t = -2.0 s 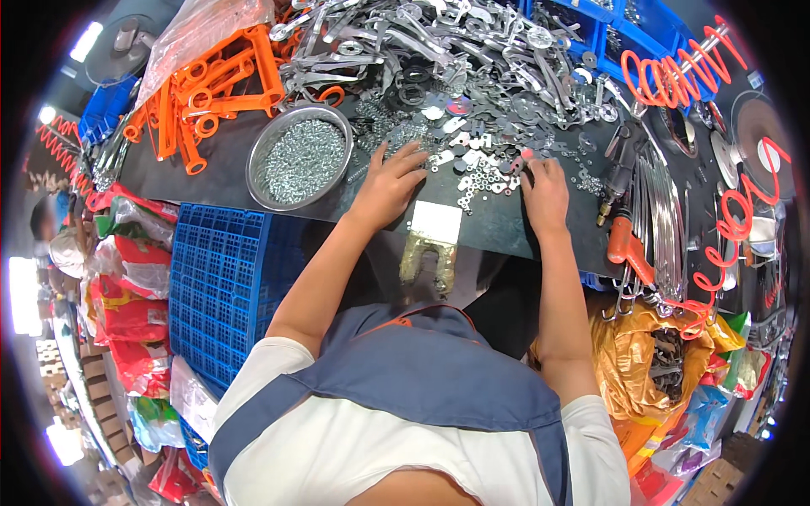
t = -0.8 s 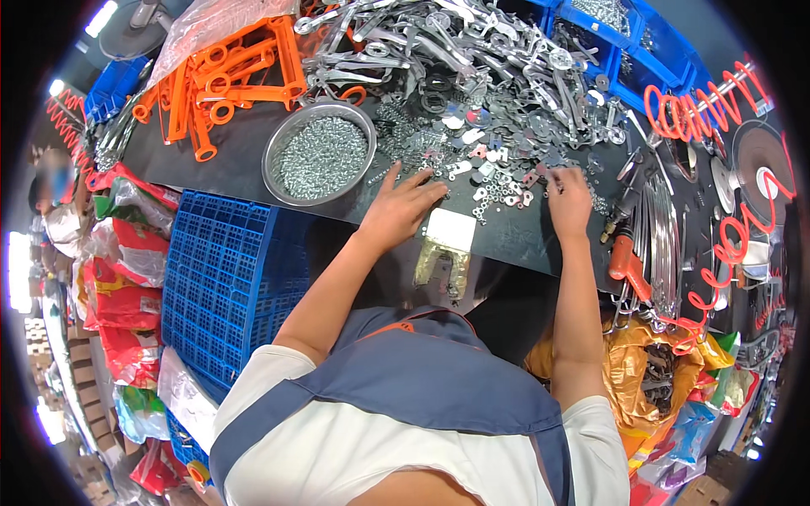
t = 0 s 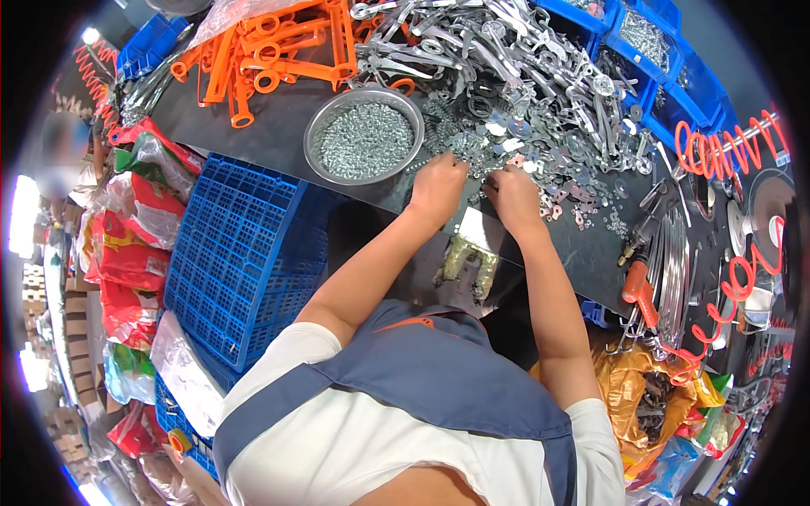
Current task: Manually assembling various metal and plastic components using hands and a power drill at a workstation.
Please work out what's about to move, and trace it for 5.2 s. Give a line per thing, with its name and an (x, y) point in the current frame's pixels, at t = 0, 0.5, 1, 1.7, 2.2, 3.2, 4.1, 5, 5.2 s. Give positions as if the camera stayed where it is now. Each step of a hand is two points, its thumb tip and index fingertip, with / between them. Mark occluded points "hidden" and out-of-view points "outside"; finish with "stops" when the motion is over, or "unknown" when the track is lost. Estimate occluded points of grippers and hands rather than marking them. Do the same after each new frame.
handful of small metal nuts: hidden hidden hidden (473, 199) (469, 197) (404, 245) (427, 258) stops
left hand: (461, 181)/(460, 171) (464, 183)/(464, 174) (460, 180)/(464, 174) (459, 205)/(451, 189) (451, 204)/(442, 199) (410, 216)/(431, 219) (430, 243)/(441, 247) stops
right hand: (488, 189)/(492, 183) (479, 183)/(483, 175) (493, 188)/(497, 183) (475, 211)/(479, 198) (474, 195)/(476, 184) (411, 231)/(414, 222) (482, 178)/(481, 168) (472, 181)/(472, 167) (468, 178)/(468, 166)

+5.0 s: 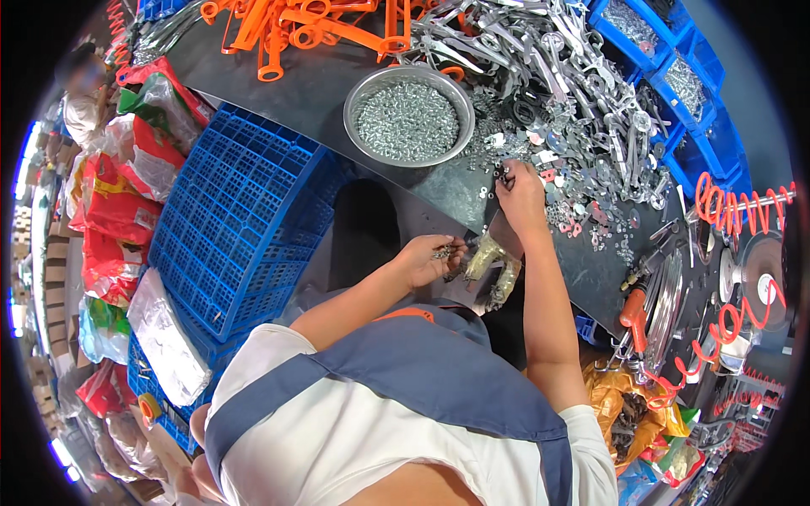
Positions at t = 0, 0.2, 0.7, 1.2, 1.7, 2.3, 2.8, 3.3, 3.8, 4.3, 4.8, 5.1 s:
handful of small metal nuts: (443, 253) (440, 254) (443, 254) (445, 255) (446, 235) (444, 236) hidden hidden hidden hidden hidden hidden
left hand: (447, 237)/(457, 242) (446, 238)/(455, 244) (447, 239)/(458, 245) (448, 237)/(460, 243) (450, 217)/(466, 227) (468, 214)/(478, 225) (504, 196)/(509, 207) (513, 200)/(511, 210) (528, 211)/(528, 197) (513, 207)/(514, 195) (532, 200)/(540, 189) (534, 180)/(534, 176)
right hand: (500, 183)/(502, 169) (496, 179)/(499, 166) (497, 198)/(496, 186) (499, 187)/(501, 175) (479, 210)/(468, 192) (551, 265)/(554, 259) (525, 232)/(535, 228) (522, 226)/(533, 221) (538, 213)/(553, 203) (546, 203)/(555, 193) (534, 206)/(555, 201) (535, 206)/(553, 202)

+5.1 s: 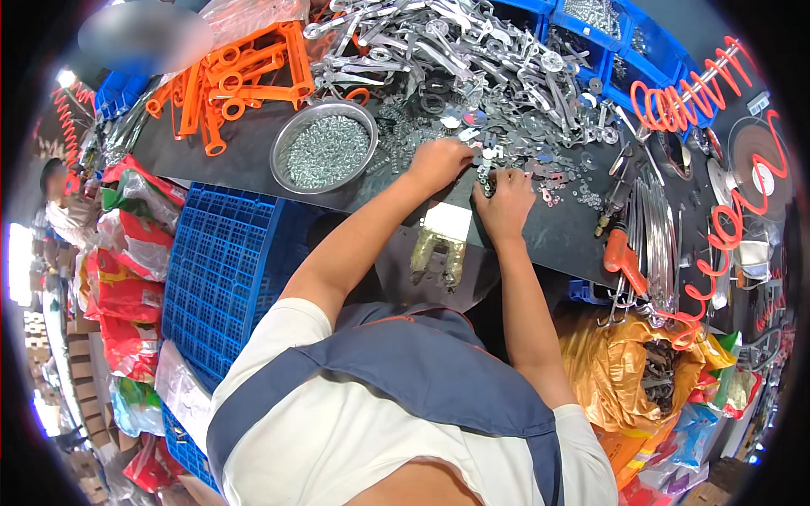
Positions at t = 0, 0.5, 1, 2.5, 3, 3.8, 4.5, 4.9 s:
left hand: (468, 162)/(467, 158) (454, 187)/(455, 179) (469, 214)/(472, 206) (474, 222)/(472, 217) (486, 227)/(485, 221) (525, 197)/(544, 178) (498, 211)/(503, 197) (510, 169)/(514, 160)
right hand: (477, 186)/(493, 176) (498, 203)/(507, 199) (488, 185)/(497, 174) (518, 194)/(524, 189) (550, 218)/(554, 217) (545, 213)/(573, 194) (549, 215)/(576, 200) (558, 215)/(574, 208)

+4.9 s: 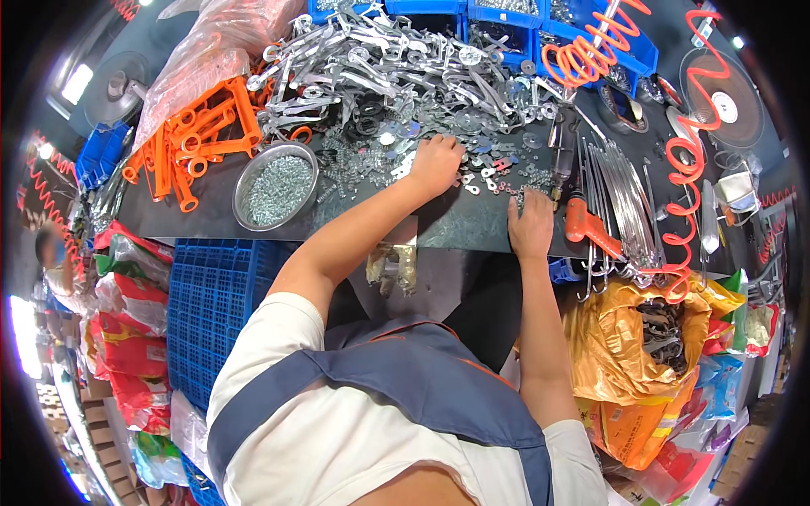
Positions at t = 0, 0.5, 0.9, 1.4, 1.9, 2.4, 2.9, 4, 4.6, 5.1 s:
left hand: (456, 168)/(459, 159) (464, 177)/(463, 174) (461, 167)/(462, 165) (453, 168)/(458, 165) (463, 171)/(464, 168) (464, 192)/(460, 184) (312, 157)/(304, 151) (426, 131)/(422, 110) (457, 155)/(458, 135) (405, 125)/(406, 119)
right hand: (513, 201)/(527, 190) (516, 203)/(527, 195) (521, 204)/(527, 199) (524, 205)/(528, 198) (523, 206)/(527, 199) (526, 206)/(529, 199) (527, 206)/(531, 199) (525, 204)/(530, 196) (525, 213)/(529, 203) (523, 213)/(527, 207)

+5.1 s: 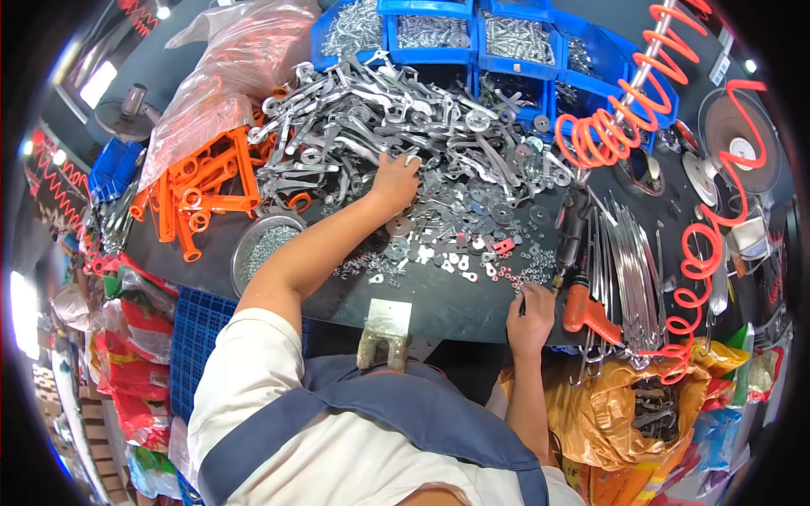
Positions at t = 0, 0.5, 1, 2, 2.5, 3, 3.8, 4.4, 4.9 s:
flat silver metal lever: hidden hidden hidden hidden (505, 183) (466, 142) (472, 148) stops
left hand: (408, 190)/(410, 183) (405, 176)/(409, 172) (539, 197)/(539, 163) (516, 174)/(524, 157) (504, 180)/(506, 173) (448, 153)/(455, 139) (456, 9)/outside (460, 9)/outside outside

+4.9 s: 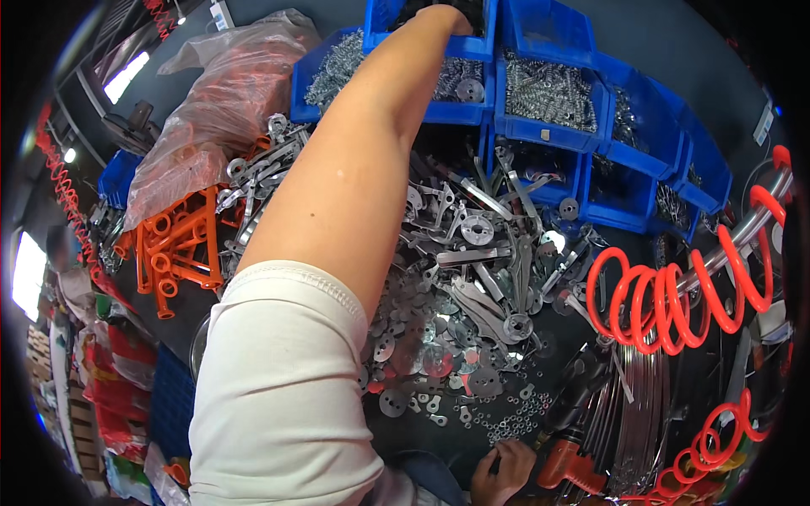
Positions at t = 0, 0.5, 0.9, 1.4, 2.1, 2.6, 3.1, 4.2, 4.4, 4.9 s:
handful of black plastic rings: (437, 9) (447, 9) outside (374, 199) (341, 328) stops
small silver bolt: hidden hidden hidden hidden hidden hidden (393, 385) (362, 417) (359, 406) (362, 406)
left hand: (466, 35)/(455, 27) (457, 28)/(453, 16) (454, 3)/outside (387, 211)/(394, 177) (338, 307)/(348, 267) (278, 422)/(286, 416) (342, 403)/(347, 393) (344, 382)/(356, 396) (352, 390)/(358, 398) (359, 396)/(366, 403)

